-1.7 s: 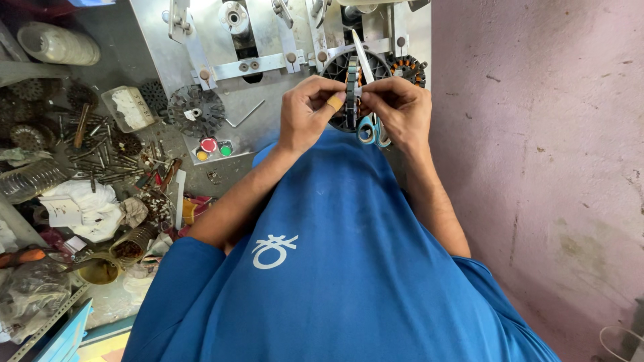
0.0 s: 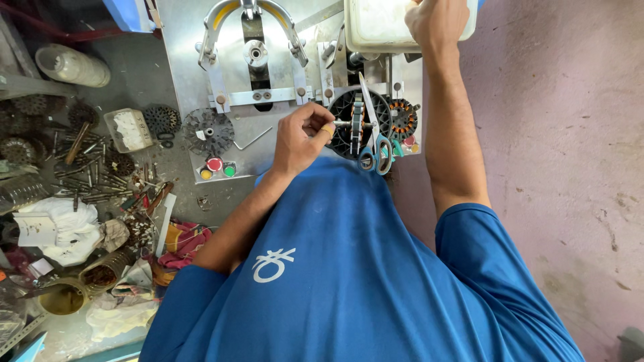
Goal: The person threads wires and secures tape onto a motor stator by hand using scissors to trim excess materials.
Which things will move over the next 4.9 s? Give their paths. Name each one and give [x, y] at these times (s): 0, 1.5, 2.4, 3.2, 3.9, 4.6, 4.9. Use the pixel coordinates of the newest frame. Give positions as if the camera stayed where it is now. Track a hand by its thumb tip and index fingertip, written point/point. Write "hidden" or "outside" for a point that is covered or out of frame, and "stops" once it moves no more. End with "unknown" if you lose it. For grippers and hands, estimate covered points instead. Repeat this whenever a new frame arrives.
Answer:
blue-handled scissors: [374, 127] [385, 169] [358, 162] [372, 152] [386, 130] stops
small white insulation strip: hidden [339, 98] [336, 96] [340, 96] [363, 138] [375, 146] [362, 148]
left hand: [335, 120]/[335, 116] [338, 96]/[337, 89] [337, 94]/[338, 85] [345, 100]/[341, 86] [356, 133]/[363, 123] [368, 149]/[370, 143] [356, 154]/[356, 150]

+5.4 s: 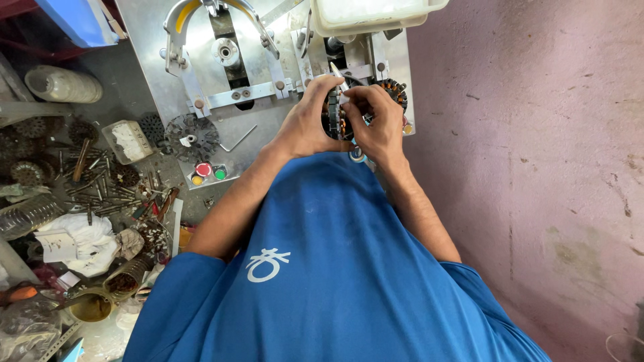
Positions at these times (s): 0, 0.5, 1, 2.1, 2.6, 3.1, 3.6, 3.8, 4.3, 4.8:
blue-handled scissors: [347, 96] [347, 96] [347, 96] [347, 96] [347, 96] [347, 96] [358, 109] [358, 125] [344, 150] [345, 148]
small white insulation strip: hidden hidden hidden hidden hidden [349, 86] [334, 98] [328, 92] [312, 82] [312, 81]
left hand: [353, 148]/[340, 77] [350, 145]/[340, 85] [321, 110]/[322, 103] [321, 111]/[318, 107] [311, 109]/[309, 104] [344, 103]/[340, 75] [338, 102]/[338, 91] [332, 95]/[332, 83] [317, 83]/[303, 54] [316, 82]/[304, 58]
right hand: [346, 104]/[348, 93] [342, 109]/[340, 101] [344, 109]/[344, 104] [375, 10]/[377, 5] outside [365, 78]/[372, 67] [355, 145]/[369, 132] [356, 153]/[362, 150] [346, 180]/[347, 165] [349, 178]/[351, 165]

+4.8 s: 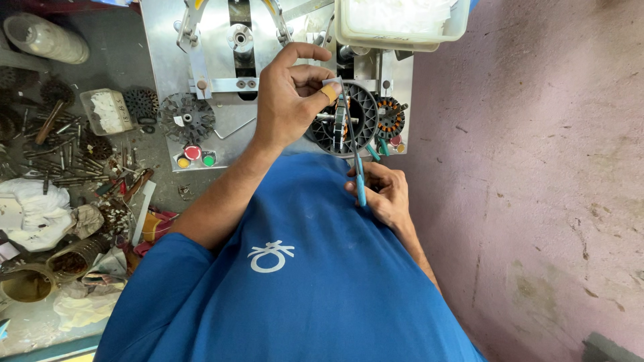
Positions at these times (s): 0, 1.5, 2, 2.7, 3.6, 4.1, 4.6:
blue-handled scissors: [355, 153] [360, 117] stops
small white insulation strip: [332, 83] [356, 122] [362, 125] [354, 124] [348, 120] [344, 118] [342, 119]
left hand: [336, 85]/[330, 59] [353, 120]/[362, 111] [358, 125]/[358, 120] [349, 135]/[349, 122] [349, 150]/[350, 91] [334, 121]/[337, 114] [333, 119]/[335, 113]
right hand: [347, 185]/[350, 172] [353, 135]/[363, 126] [365, 130]/[371, 125] [358, 127]/[361, 117] [352, 120]/[354, 112] stops

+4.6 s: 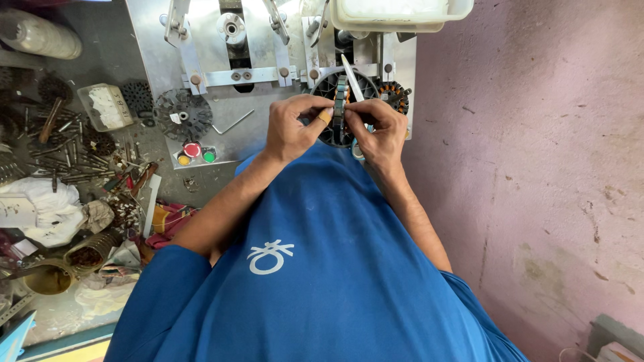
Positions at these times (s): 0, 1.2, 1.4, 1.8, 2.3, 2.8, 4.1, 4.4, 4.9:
blue-handled scissors: [360, 102] [360, 102] [360, 102] [360, 102] [360, 102] [365, 117] [347, 144] [349, 144] [367, 123]
small white insulation strip: hidden hidden hidden hidden [352, 95] [342, 89] [324, 71] [323, 71] [328, 79]
left hand: [330, 109]/[332, 103] [323, 109]/[326, 102] [322, 106]/[325, 101] [319, 101]/[321, 98] [354, 104]/[352, 84] [347, 95]/[348, 85] [327, 72]/[326, 64] [327, 73]/[326, 65] [334, 85]/[331, 72]
right hand: [348, 110]/[348, 105] [395, 19]/[396, 18] outside outside [363, 95]/[364, 89] [359, 150]/[375, 140] [338, 180]/[343, 167] [341, 181]/[344, 168] [354, 157]/[367, 153]

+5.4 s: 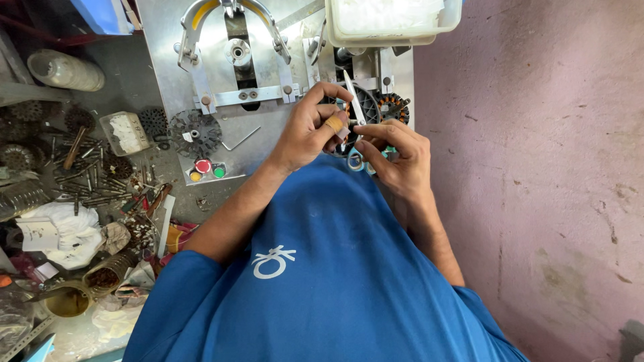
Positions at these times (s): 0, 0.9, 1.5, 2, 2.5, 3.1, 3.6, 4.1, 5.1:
small white insulation strip: [343, 130] [357, 132] [352, 138] [360, 121] [354, 121] [348, 122] [345, 124] hidden hidden
left hand: [344, 115]/[349, 103] [351, 135]/[351, 129] [350, 141]/[348, 137] [355, 151]/[351, 87] [355, 159]/[352, 98] [335, 124]/[335, 115] [336, 125]/[337, 119] [331, 128]/[330, 123] [325, 109]/[324, 96]
right hand: [355, 145]/[356, 131] [359, 139]/[366, 134] [353, 142]/[356, 133] [363, 125]/[368, 113] [354, 124]/[354, 117] [354, 124]/[358, 116] [350, 125]/[352, 119] [354, 110]/[353, 105] [385, 16]/[385, 4]

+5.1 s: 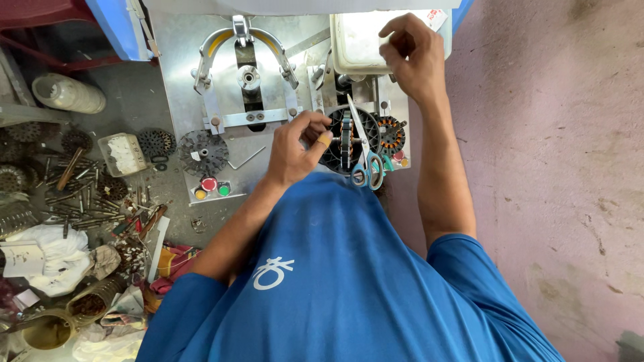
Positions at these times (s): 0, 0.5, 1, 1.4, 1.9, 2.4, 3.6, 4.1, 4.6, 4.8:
blue-handled scissors: [364, 145] [364, 145] [377, 165] [373, 182] [362, 180] [367, 177] [374, 145] stops
copper-wound stator on a shaft: [346, 140] [354, 148] [354, 148] [354, 148] [354, 148] [354, 148] [354, 148] [354, 148] [348, 155] [349, 155]
small white insulation strip: hidden [359, 150] [360, 134] [348, 117] [343, 117] [345, 117] [366, 156] [358, 161] [356, 156] [355, 155]
left hand: [332, 132]/[331, 121] [358, 155]/[356, 149] [357, 139]/[360, 124] [351, 120]/[350, 112] [346, 120]/[346, 110] [348, 120]/[346, 110] [362, 156]/[361, 151] [352, 169]/[353, 160] [361, 179]/[357, 126] [360, 178]/[357, 128]
right hand: [384, 51]/[385, 41] [378, 167]/[382, 164] [368, 194]/[375, 189] [361, 215]/[361, 195] [352, 209]/[354, 194] [358, 205]/[361, 192] [371, 159]/[373, 156] [359, 162]/[361, 152] [359, 146]/[358, 140] [358, 151]/[357, 143]

